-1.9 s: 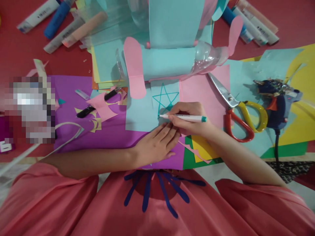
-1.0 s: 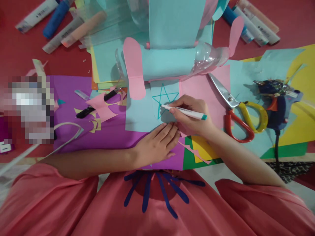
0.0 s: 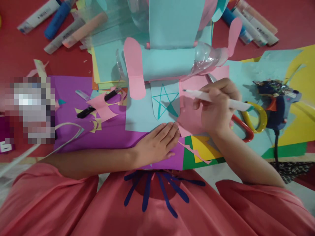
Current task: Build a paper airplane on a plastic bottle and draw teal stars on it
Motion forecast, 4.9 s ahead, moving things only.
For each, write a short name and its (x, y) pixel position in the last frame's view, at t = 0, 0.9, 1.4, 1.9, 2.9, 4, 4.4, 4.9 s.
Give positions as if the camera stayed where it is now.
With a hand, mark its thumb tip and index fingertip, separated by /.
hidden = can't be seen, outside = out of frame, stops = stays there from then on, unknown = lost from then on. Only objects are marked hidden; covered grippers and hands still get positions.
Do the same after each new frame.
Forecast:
white marker with teal end: (217, 99) (186, 113) (184, 114) (185, 118) (186, 114) (187, 113) (187, 114) (188, 110)
right hand: (205, 92)/(202, 100) (171, 111)/(172, 112) (170, 113)/(171, 114) (169, 118)/(173, 121) (171, 114)/(173, 118) (173, 111)/(178, 116) (173, 113)/(178, 118) (174, 108)/(178, 113)

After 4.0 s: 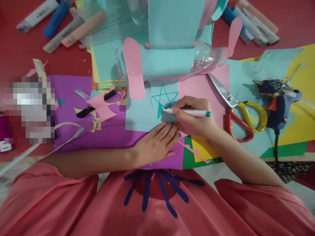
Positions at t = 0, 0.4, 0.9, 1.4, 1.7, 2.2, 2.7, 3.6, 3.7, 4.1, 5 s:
white marker with teal end: (187, 112) (187, 114) (188, 109) (188, 112) (188, 111) (189, 111) (190, 110) (186, 116) (187, 115) (191, 99) (185, 91)
right hand: (173, 111)/(177, 116) (172, 112)/(178, 118) (174, 108)/(177, 113) (173, 111)/(179, 116) (175, 108)/(178, 114) (175, 108)/(179, 115) (175, 107)/(180, 113) (171, 115)/(176, 119) (172, 112)/(176, 117) (175, 99)/(176, 98) (170, 88)/(171, 91)

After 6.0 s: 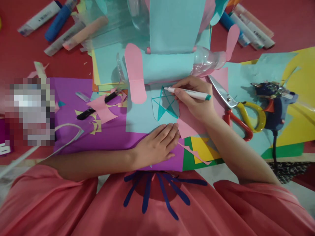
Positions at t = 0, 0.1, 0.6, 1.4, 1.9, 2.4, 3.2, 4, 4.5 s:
white marker with teal end: (187, 93) (186, 93) (188, 97) (186, 98) (188, 94) (190, 94) (189, 95) (191, 96) (188, 102)
right hand: (172, 90)/(172, 93) (171, 90)/(172, 94) (170, 94)/(174, 99) (172, 96)/(173, 100) (173, 92)/(175, 95) (176, 90)/(177, 96) (175, 92)/(176, 97) (178, 93)/(178, 98) (175, 98)/(175, 101)

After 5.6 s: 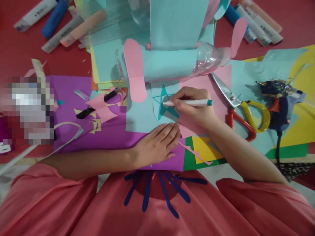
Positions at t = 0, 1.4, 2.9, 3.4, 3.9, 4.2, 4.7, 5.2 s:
right hand: (174, 102)/(175, 107) (174, 101)/(176, 106) (176, 95)/(177, 99) (174, 100)/(177, 107) (173, 102)/(176, 108) (174, 101)/(177, 107) (173, 98)/(173, 99) (172, 100)/(172, 102)

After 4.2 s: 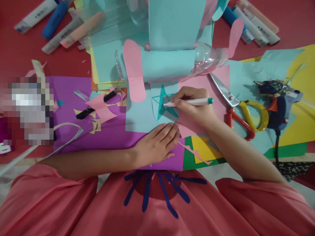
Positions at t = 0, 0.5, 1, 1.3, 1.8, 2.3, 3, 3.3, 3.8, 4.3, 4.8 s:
white marker with teal end: (188, 102) (191, 99) (189, 101) (189, 103) (189, 103) (190, 99) (190, 103) (197, 97) (192, 98) (192, 101) (194, 98)
right hand: (173, 101)/(176, 107) (172, 98)/(172, 99) (171, 101)/(171, 102) (171, 104)/(174, 108) (170, 103)/(174, 107) (172, 97)/(173, 99) (171, 105)/(175, 109) (176, 92)/(180, 106) (175, 95)/(176, 98) (174, 101)/(178, 106) (176, 95)/(179, 101)

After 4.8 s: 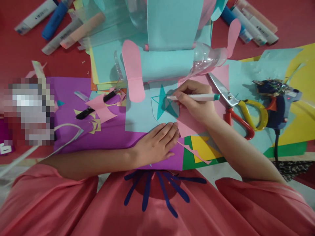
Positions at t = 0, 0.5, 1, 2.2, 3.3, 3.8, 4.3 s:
right hand: (175, 95)/(178, 101) (173, 96)/(178, 102) (174, 103)/(179, 108) (170, 98)/(173, 99) (172, 98)/(177, 103) (172, 96)/(175, 99) (172, 102)/(180, 106)

